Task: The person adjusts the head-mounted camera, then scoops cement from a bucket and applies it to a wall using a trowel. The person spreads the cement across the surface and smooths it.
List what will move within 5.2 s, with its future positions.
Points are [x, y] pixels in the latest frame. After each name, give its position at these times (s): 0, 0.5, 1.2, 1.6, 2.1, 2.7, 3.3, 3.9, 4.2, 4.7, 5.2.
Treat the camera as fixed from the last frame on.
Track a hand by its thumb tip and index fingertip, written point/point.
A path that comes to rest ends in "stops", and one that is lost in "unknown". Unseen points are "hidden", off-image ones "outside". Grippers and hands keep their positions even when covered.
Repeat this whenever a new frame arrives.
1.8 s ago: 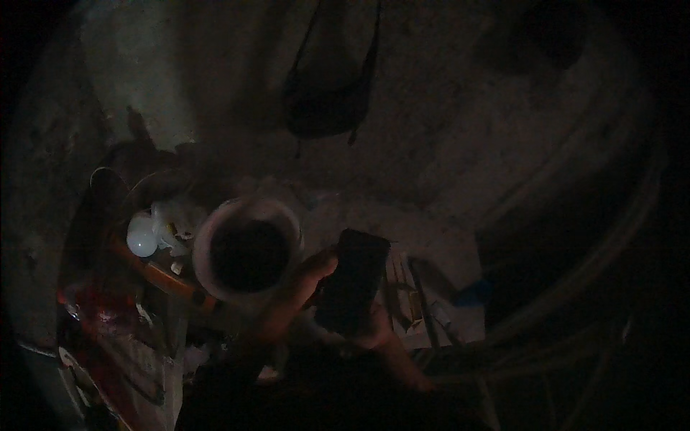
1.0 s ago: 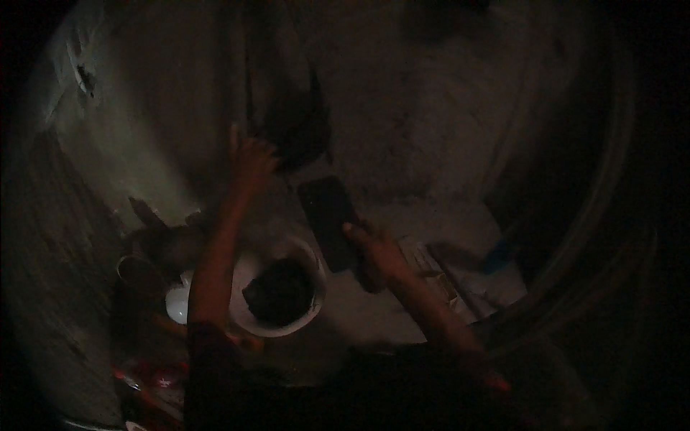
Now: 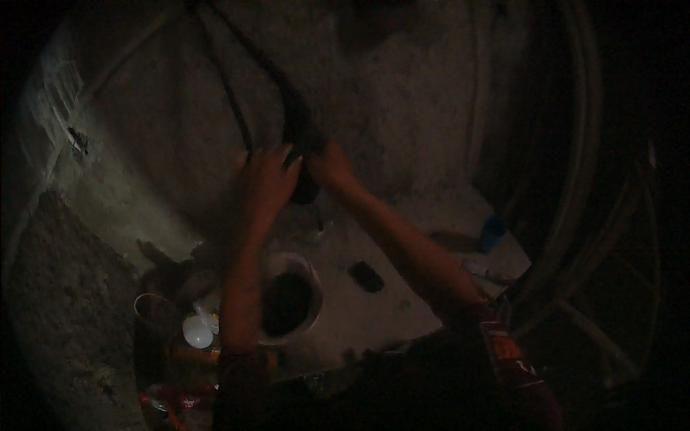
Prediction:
black shoulder bag: [294, 170] [297, 159] [289, 167] [289, 185] [289, 189] [269, 168] hidden hidden hidden hidden hidden
left hand: [297, 163]/[286, 147] [225, 161]/[229, 150] [262, 188]/[269, 182] [253, 192]/[257, 185] [275, 162]/[277, 155] [287, 191]/[286, 182] [480, 382]/[490, 373] outside outside outside unknown
right hand: [305, 154]/[312, 143] [317, 152]/[327, 136] [298, 166]/[302, 153] [322, 151]/[328, 141] [329, 190]/[331, 182] [403, 277]/[395, 264] outside outside outside outside unknown

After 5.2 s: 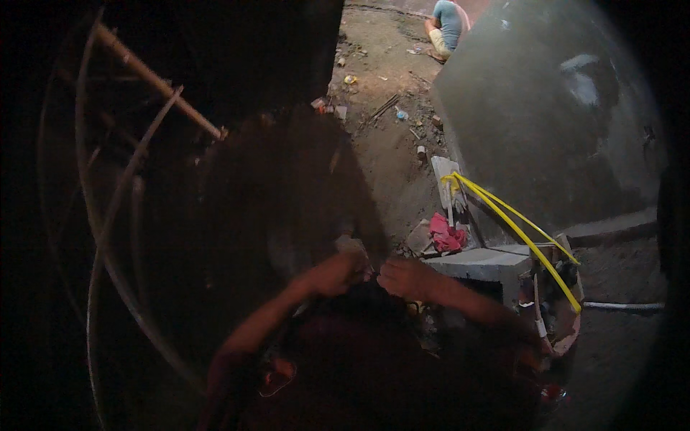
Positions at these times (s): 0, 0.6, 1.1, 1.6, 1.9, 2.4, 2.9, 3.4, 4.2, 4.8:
left hand: [359, 282]/[369, 270] [410, 145]/[409, 140] [420, 106]/[418, 105] [421, 62]/[419, 63] [432, 49]/[431, 50] [425, 41]/[425, 41] [439, 34]/[438, 35] [422, 11]/[421, 13] outside outside
right hand: [389, 287]/[384, 281] [429, 171]/[431, 165] [436, 136]/[440, 136] [436, 78]/[444, 79] [443, 54]/[446, 52] [434, 50]/[429, 52] [445, 43]/[439, 45] [425, 18]/[423, 24] outside outside

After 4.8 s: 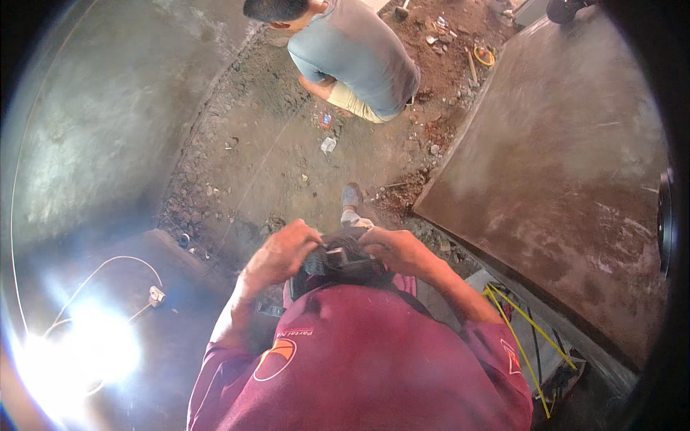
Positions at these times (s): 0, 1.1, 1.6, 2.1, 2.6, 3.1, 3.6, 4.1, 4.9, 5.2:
left hand: [317, 250]/[318, 243] [327, 223]/[339, 209] [335, 226]/[343, 217] [329, 221]/[334, 216] [323, 199]/[325, 196] [322, 202]/[323, 197] [295, 202]/[296, 196] [277, 191]/[279, 184] [285, 215]/[287, 210] [273, 222]/[277, 213]
right hand: [371, 254]/[368, 248] [363, 247]/[364, 246] [374, 240]/[371, 232] [354, 245]/[358, 239] [347, 240]/[357, 233] [339, 238]/[347, 232] [332, 235]/[336, 224] [301, 204]/[299, 194] [306, 234]/[308, 228] [291, 246]/[298, 235]

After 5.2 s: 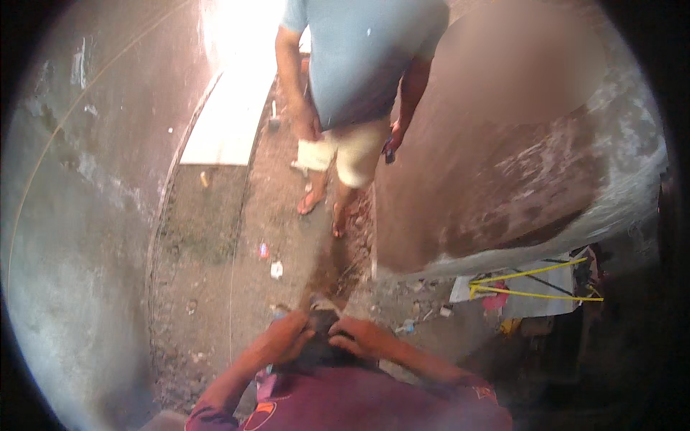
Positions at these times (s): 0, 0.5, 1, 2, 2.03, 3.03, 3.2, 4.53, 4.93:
left hand: [311, 335]/[307, 327] [295, 357]/[291, 349] [260, 367]/[258, 361] [222, 364]/[220, 362] [224, 363]/[222, 360] [228, 344]/[226, 342] [231, 313]/[226, 313] [259, 106]/[257, 110] [256, 107]/[254, 108]
right hand: [333, 343]/[332, 334] [332, 360]/[320, 347] [288, 362]/[277, 342] [248, 354]/[238, 352] [250, 350]/[241, 349] [239, 340]/[245, 330] [242, 305]/[245, 297] [277, 101]/[280, 110] [275, 114]/[278, 118]

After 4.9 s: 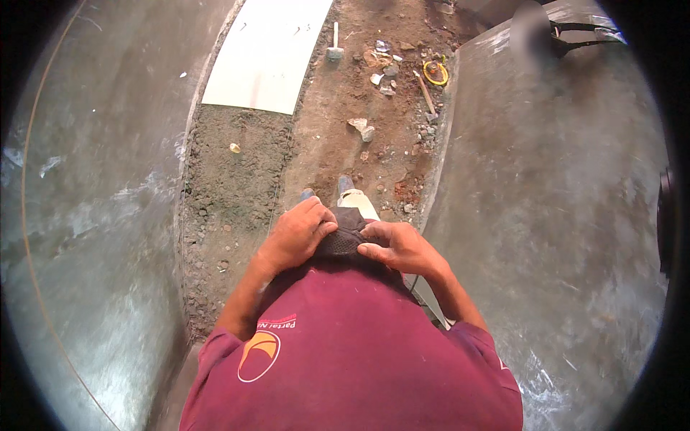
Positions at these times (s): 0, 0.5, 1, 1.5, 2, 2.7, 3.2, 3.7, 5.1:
left hand: [333, 227]/[328, 222] [410, 239]/[406, 230] [399, 234]/[398, 218] [404, 235]/[401, 227] [395, 234]/[392, 226] [395, 251]/[395, 239] [393, 243]/[389, 235] [384, 230]/[386, 220] [420, 220]/[420, 212]
right hand: [365, 249]/[368, 243] [446, 237]/[450, 242] [435, 226]/[432, 228] [444, 234]/[441, 216] [436, 244]/[438, 231] [421, 249]/[415, 236] [424, 245]/[417, 233] [413, 225]/[393, 210] [370, 216]/[362, 214]

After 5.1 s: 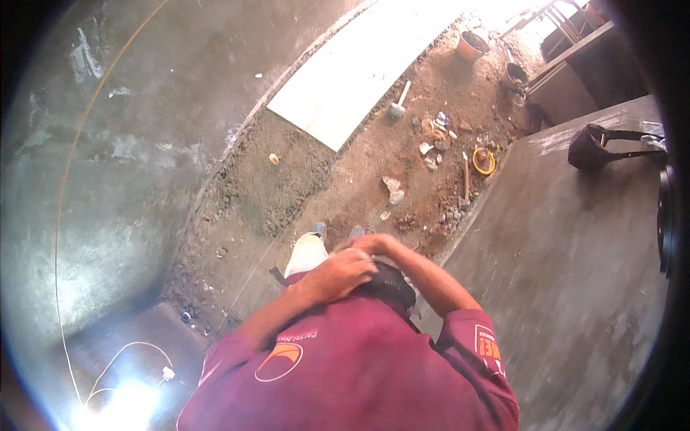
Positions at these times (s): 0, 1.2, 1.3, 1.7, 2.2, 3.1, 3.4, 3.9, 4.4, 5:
orange bucket of cement: [471, 46] [471, 46] [471, 46] [471, 46] [471, 46] [471, 46] [473, 47] [473, 39] [475, 22] [403, 68]
left hand: [368, 279]/[371, 273] [386, 119]/[393, 109] [402, 117]/[410, 110] [471, 81]/[467, 78] [477, 40]/[472, 43] [504, 61]/[500, 70] [536, 82]/[532, 91] [538, 92]/[536, 102] [509, 126]/[504, 132] [480, 239]/[474, 246]
right hand: [342, 262]/[339, 259] [458, 222]/[457, 222] [472, 198]/[470, 198] [493, 103]/[488, 98] unknown

